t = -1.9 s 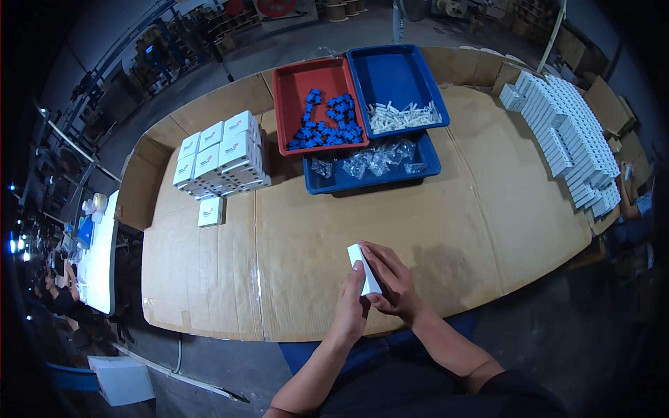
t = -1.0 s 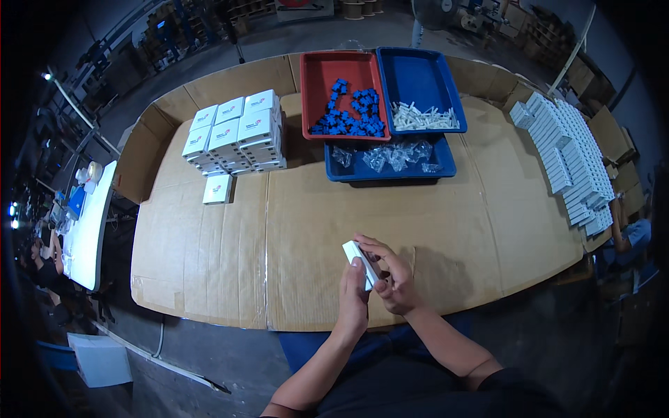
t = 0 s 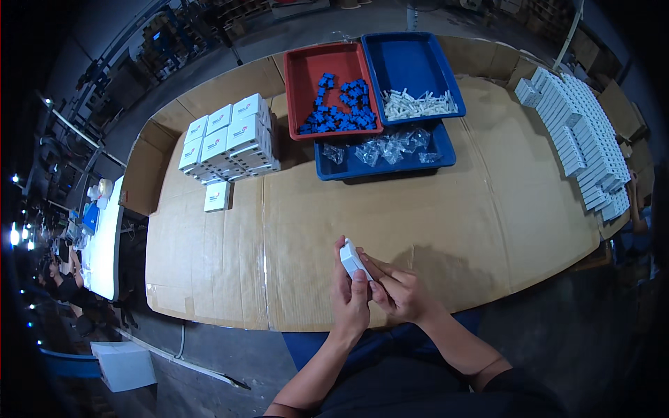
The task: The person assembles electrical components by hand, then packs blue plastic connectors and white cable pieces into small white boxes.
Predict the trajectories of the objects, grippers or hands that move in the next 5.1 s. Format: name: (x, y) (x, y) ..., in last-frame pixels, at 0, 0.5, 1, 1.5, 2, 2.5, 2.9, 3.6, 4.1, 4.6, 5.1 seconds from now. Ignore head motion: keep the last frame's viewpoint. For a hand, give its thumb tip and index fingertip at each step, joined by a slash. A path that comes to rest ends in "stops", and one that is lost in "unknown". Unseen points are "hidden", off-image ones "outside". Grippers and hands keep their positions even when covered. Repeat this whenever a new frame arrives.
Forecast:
white square box base: (352, 261) (349, 261) (359, 270) (351, 280) (351, 283) (334, 272) (367, 287) (375, 265) (352, 264) (357, 266) (342, 263)
white square box lid: (360, 260) (358, 260) (366, 270) (359, 278) (361, 281) (347, 271) (376, 285) (385, 264) (363, 263) (365, 265) (353, 259)
left hand: (359, 269)/(340, 240) (368, 275)/(335, 235) (372, 296)/(345, 240) (362, 302)/(342, 252) (349, 303)/(343, 255) (326, 278)/(336, 241) (346, 269)/(380, 263) (387, 281)/(353, 241) (353, 265)/(349, 245) (355, 265)/(370, 260) (347, 268)/(329, 237)
right hand: (370, 286)/(362, 257) (381, 270)/(370, 248) (365, 280)/(365, 256) (360, 291)/(356, 262) (364, 287)/(355, 266) (362, 309)/(361, 257) (367, 316)/(363, 267) (400, 274)/(381, 241) (375, 288)/(369, 254) (381, 283)/(373, 257) (375, 281)/(363, 252)

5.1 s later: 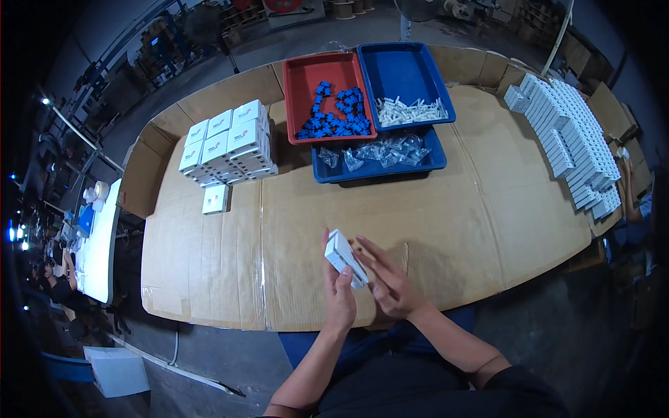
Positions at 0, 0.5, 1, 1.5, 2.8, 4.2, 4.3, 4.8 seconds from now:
white square box base: (340, 260) (359, 267) (352, 261) (353, 264) (360, 277) (352, 265) (360, 264) (353, 274)
white square box lid: (350, 257) (368, 263) (362, 260) (361, 264) (367, 275) (360, 266) (365, 262) (358, 270)
left hand: (345, 265)/(327, 237) (357, 273)/(346, 238) (348, 266)/(355, 243) (358, 281)/(338, 239) (368, 297)/(346, 255) (356, 273)/(342, 243) (370, 281)/(345, 244) (365, 292)/(343, 251)
right hand: (372, 277)/(360, 250) (368, 279)/(366, 251) (365, 286)/(367, 251) (373, 271)/(366, 251) (375, 278)/(363, 260) (376, 262)/(369, 242) (368, 263)/(360, 249) (362, 277)/(351, 267)

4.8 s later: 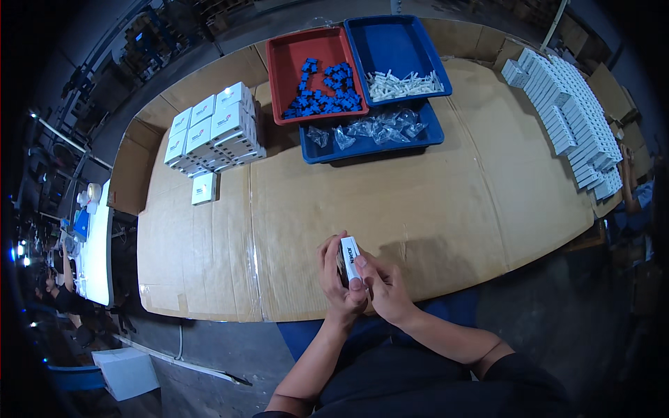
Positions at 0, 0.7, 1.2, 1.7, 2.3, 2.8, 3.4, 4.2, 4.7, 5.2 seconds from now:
white square box base: (348, 260) (347, 264) (364, 267) (343, 241) (343, 234) stops
white square box lid: (354, 256) (358, 254) (381, 247) (397, 241) stops
small clear plastic bag: hidden hidden hidden hidden hidden (351, 131) (379, 223) (367, 242) (364, 247) (368, 253)
left hand: (362, 279)/(338, 235) (325, 247)/(351, 235) (332, 251)/(369, 243) (331, 258)/(319, 230) (344, 257)/(344, 243) (344, 255)/(341, 240) (360, 224)/(366, 220) (348, 240)/(347, 239) (368, 260)/(361, 234) (374, 260)/(369, 238)
right hand: (359, 262)/(347, 251) (363, 293)/(358, 236) (380, 286)/(369, 234) (399, 266)/(406, 252) (381, 146)/(378, 138) (357, 133)/(357, 132) (391, 223)/(387, 219) (378, 233)/(373, 233) (373, 243)/(370, 243) (378, 240)/(377, 246)

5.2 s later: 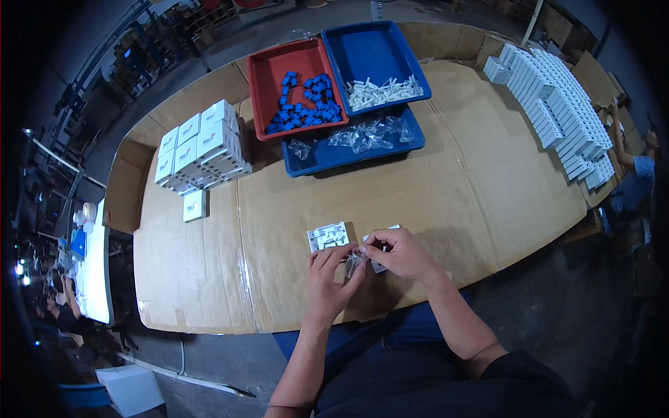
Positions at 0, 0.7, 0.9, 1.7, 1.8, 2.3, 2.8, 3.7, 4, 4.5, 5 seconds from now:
small clear plastic bag: (354, 261) (352, 267) (354, 272) (347, 284) (346, 282) (348, 278) (348, 276) (356, 274) stops
white plastic wall plug: hidden hidden hidden hidden hidden hidden (391, 85) (354, 261) (351, 262) hidden hidden
left hand: (361, 268)/(353, 247) (341, 256)/(362, 259) (345, 258)/(363, 261) (330, 269)/(354, 268) (328, 268)/(352, 268) (331, 264)/(355, 263) (332, 263)/(360, 264) (342, 261)/(363, 262) (343, 261)/(364, 264) (345, 265)/(360, 265) (340, 260)/(368, 263)
right hand: (363, 248)/(364, 254) (353, 252)/(343, 251) (350, 260)/(338, 254) (381, 107)/(383, 105) (378, 96)/(383, 93) (374, 95)/(379, 93) (382, 84)/(388, 82) (358, 258)/(356, 252) (359, 265)/(359, 265) (346, 274)/(348, 273) (371, 181)/(370, 178)

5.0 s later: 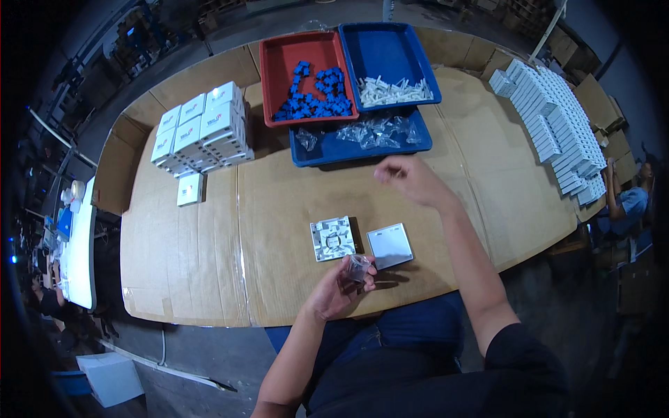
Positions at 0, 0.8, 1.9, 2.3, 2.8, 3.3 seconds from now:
white plastic wall plug: hidden (390, 103) (398, 229) (359, 255) (359, 256) (365, 287)
right hand: (380, 178)/(378, 175) (393, 108)/(391, 105) (376, 229)/(374, 223) (366, 257)/(364, 253) (358, 266)/(353, 267) (391, 197)/(388, 199)

